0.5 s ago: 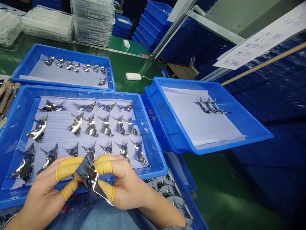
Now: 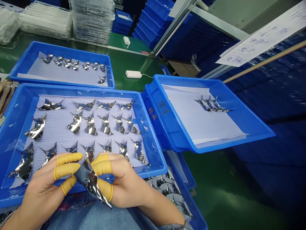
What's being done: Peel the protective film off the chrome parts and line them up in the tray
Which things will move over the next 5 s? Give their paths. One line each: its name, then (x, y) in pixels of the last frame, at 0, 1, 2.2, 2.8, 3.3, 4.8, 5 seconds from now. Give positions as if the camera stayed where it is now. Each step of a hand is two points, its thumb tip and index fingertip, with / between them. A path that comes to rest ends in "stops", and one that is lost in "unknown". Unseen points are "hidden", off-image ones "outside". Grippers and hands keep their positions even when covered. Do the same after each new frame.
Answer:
curved chrome part: (89, 179) (89, 162) (92, 165) (83, 180) (84, 177) (90, 181) (91, 185)
left hand: (75, 173)/(82, 169) (79, 177)/(87, 165) (77, 197)/(83, 172) (71, 167)/(78, 174) (73, 176)/(79, 174) (79, 177)/(78, 184) (80, 183)/(79, 187)
right hand: (89, 182)/(89, 184) (90, 174)/(90, 176) (100, 161)/(101, 163) (89, 170)/(93, 170) (88, 174)/(94, 178) (95, 178)/(100, 173) (97, 179)/(102, 176)

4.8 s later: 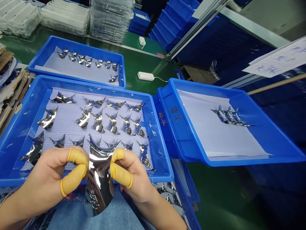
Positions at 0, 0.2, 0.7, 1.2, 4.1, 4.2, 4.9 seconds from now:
curved chrome part: (99, 176) (101, 179) (99, 172) (105, 175) hidden outside hidden
left hand: (88, 170)/(88, 176) (89, 176)/(89, 180) (88, 177)/(86, 178) (81, 167)/(79, 178) unknown
right hand: (106, 173)/(109, 170) (109, 175)/(111, 173) (107, 173)/(110, 175) (131, 174)/(125, 170) unknown

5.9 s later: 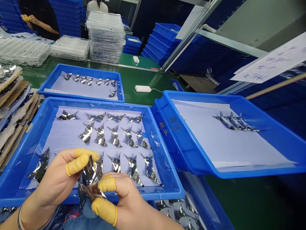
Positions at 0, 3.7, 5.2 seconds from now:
curved chrome part: (67, 116) (67, 116) (79, 175)
right hand: (91, 204)/(97, 207) (97, 173)/(94, 169) (111, 170)/(110, 152)

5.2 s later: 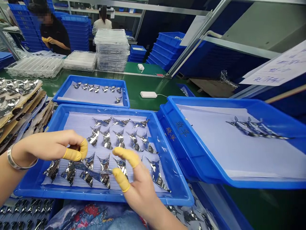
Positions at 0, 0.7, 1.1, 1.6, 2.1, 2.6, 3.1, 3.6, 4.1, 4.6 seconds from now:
curved chrome part: (88, 169) (115, 175) (116, 175) (116, 179) (118, 188) (120, 197) (126, 178) (123, 173) (122, 171) (119, 170)
left hand: (83, 159)/(78, 162) (101, 185)/(105, 191) (105, 187)/(113, 182) (98, 180)/(102, 182) (96, 175)/(97, 179) (101, 166)/(104, 163) (102, 177)/(109, 170) (100, 189)/(109, 184) (99, 187)/(105, 187) (98, 200)/(105, 195)
right hand: (116, 167)/(115, 151) (120, 183)/(113, 182) (114, 195)/(114, 191) (108, 200)/(117, 199) (114, 197)/(118, 201) (114, 196)/(110, 196) (123, 190)/(122, 191) (131, 177)/(126, 179) (132, 165)/(127, 169) (118, 164)/(119, 170)

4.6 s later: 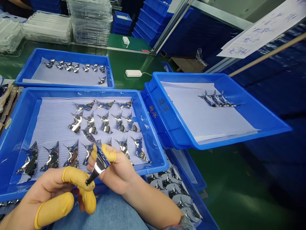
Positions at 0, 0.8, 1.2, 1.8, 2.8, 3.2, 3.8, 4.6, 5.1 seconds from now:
curved chrome part: (98, 160) (91, 169) (93, 170) (88, 174) (55, 118) (63, 126) stops
curved chrome part: (84, 106) (84, 106) (84, 106) (84, 106) (84, 106) (84, 106) (82, 101) (88, 174) (94, 175)
left hand: (75, 196)/(85, 186) (83, 166)/(88, 168) (82, 169)/(89, 162) (77, 179)/(84, 174) (57, 132)/(54, 131) (68, 116)/(63, 115) (77, 100)/(76, 99) (97, 156)/(100, 154) (92, 165)/(102, 149)
right hand: (99, 151)/(102, 156) (100, 156)/(98, 161) (99, 158)/(97, 161) (97, 167)/(94, 169) (97, 162)/(91, 150) (110, 163)/(103, 154) (117, 158)/(110, 152) (94, 184)/(92, 182) (94, 195)/(106, 194)

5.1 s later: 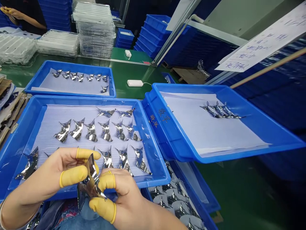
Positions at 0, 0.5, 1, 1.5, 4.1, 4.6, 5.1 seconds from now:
curved chrome part: (90, 183) (94, 182) (98, 182) (97, 175) hidden hidden hidden
curved chrome part: (106, 112) (106, 112) (106, 112) (106, 112) (106, 112) (103, 111) (99, 111)
left hand: (88, 172)/(99, 157) (83, 212)/(89, 192) (90, 188)/(99, 175) (87, 193)/(97, 183) unknown
right hand: (88, 204)/(100, 204) (97, 202)/(107, 201) (98, 191)/(104, 195) (98, 191)/(104, 191) (106, 116)/(107, 114) (106, 115)/(108, 112) (103, 120)/(102, 120)

